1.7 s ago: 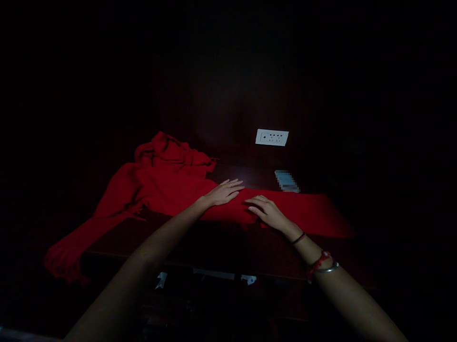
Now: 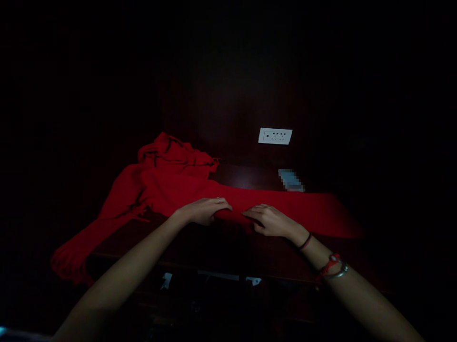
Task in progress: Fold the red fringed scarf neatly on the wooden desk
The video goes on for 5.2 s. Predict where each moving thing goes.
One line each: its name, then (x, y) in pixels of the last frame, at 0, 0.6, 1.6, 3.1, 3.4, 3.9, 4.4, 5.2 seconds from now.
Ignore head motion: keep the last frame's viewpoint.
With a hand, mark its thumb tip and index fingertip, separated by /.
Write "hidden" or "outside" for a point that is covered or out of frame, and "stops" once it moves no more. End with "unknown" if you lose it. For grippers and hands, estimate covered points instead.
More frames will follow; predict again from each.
red fringed scarf: (246, 207) (244, 204) (245, 203) (238, 203) stops
left hand: (214, 216)/(232, 212) (226, 210)/(229, 210) (225, 209)/(224, 209) (204, 215)/(211, 205) (199, 204)/(201, 198) (201, 203)/(198, 203) (202, 206)/(199, 206) (200, 207)/(197, 208)
right hand: (254, 224)/(241, 216) (254, 208)/(251, 209) (241, 213)/(239, 206) (239, 206)/(237, 207) (244, 202)/(243, 203) (222, 205)/(225, 206) (223, 204)/(222, 202) (216, 210)/(216, 204)

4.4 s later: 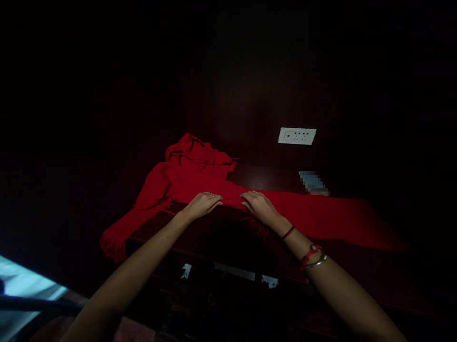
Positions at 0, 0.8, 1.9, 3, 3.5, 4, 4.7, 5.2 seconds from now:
left hand: (222, 204)/(219, 203) (220, 204)/(216, 205) (198, 186)/(206, 179) (168, 186)/(177, 181) (151, 177)/(157, 173) (176, 198)/(178, 182) (213, 193)/(218, 189) (211, 204)/(211, 205)
right hand: (242, 203)/(241, 201) (235, 208)/(236, 203) (250, 189)/(251, 192) (227, 193)/(227, 194) (250, 184)/(249, 187) (242, 186)/(240, 190) (238, 194)/(238, 195) (244, 218)/(241, 218)

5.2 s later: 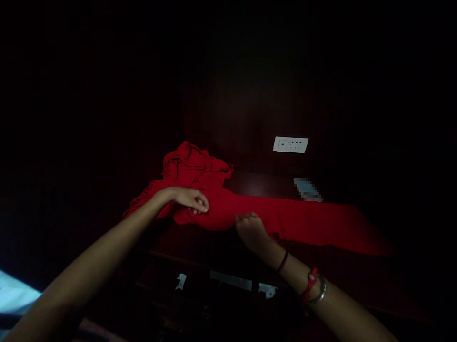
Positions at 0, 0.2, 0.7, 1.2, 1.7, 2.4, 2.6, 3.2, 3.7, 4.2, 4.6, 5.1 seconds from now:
red fringed scarf: (250, 209) (249, 209) (246, 211) (246, 211) (244, 205) (302, 222) (297, 226) (283, 219) (280, 217) (281, 217) (284, 218) (289, 220)
left hand: (208, 210)/(208, 212) (227, 194)/(227, 193) (233, 192)/(233, 194) (242, 192)/(238, 196) (246, 177)/(249, 173) (348, 185)/(350, 180) (338, 204)/(336, 195) (276, 202)/(274, 198) (275, 204)/(274, 198) (303, 237)/(307, 217) (299, 239)/(306, 219) (294, 236)/(293, 212)
right hand: (240, 224)/(238, 224) (241, 222)/(237, 222) (242, 226)/(238, 226) (254, 211)/(246, 206) (269, 212)/(257, 201) (389, 230)/(381, 231) (378, 240)/(374, 237) (363, 214)/(364, 206) (348, 201)/(348, 198) (334, 197)/(331, 198) (337, 201)/(333, 198) (330, 217)/(332, 210)

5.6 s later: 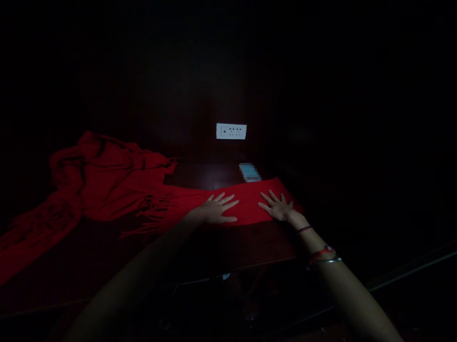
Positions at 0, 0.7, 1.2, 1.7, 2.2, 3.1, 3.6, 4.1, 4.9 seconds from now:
red fringed scarf: (236, 204) (230, 206) (228, 204) stops
left hand: (237, 221)/(238, 201) (216, 230)/(224, 201) (207, 209)/(218, 208) (184, 209)/(194, 208) (182, 190)/(174, 191) (183, 194)/(180, 176) (188, 212)/(192, 214) (202, 217)/(200, 195) (217, 217)/(210, 196)
right hand: (259, 203)/(262, 193) (239, 214)/(240, 200) (231, 228)/(230, 205) (234, 217)/(229, 216) (216, 186)/(215, 188) (215, 180)/(216, 179) (223, 183)/(221, 183) (217, 191)/(217, 181) (231, 215)/(230, 200)

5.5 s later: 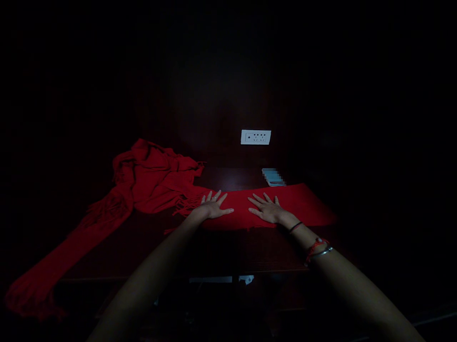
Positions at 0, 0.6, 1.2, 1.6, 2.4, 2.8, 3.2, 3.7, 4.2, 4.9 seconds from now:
red fringed scarf: (251, 209) (251, 209) (256, 208) (253, 208) (260, 208) stops
left hand: (235, 210)/(227, 194) (232, 222)/(228, 196) (242, 224)/(240, 202) (217, 196)/(216, 188) (180, 180)/(183, 179) (174, 182)/(179, 177) (122, 157)/(126, 155) (140, 211)/(139, 196) (130, 210)/(107, 200) (216, 211)/(216, 199)
right hand: (248, 209)/(249, 198) (263, 197)/(264, 190) (283, 206)/(282, 197) (266, 201)/(268, 191) (246, 204)/(244, 205) (202, 187)/(204, 182) (170, 168)/(165, 164) (168, 192)/(166, 180) (184, 200)/(184, 183) (228, 214)/(227, 202)

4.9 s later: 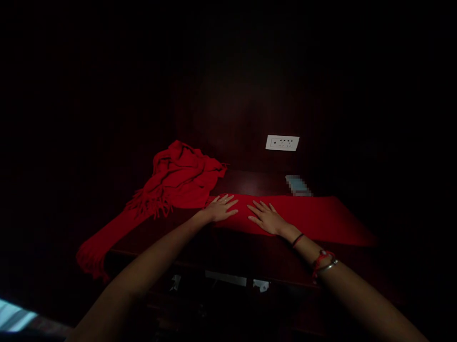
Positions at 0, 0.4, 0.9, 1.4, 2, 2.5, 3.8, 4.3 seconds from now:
left hand: (237, 212)/(238, 201) (253, 207)/(252, 198) unknown
right hand: (249, 217)/(248, 205) (267, 212)/(267, 202) (286, 212)/(285, 203) (313, 215)/(313, 206) (301, 207)/(301, 199) (297, 201)/(303, 192) (269, 237)/(258, 222) (263, 225)/(262, 225)

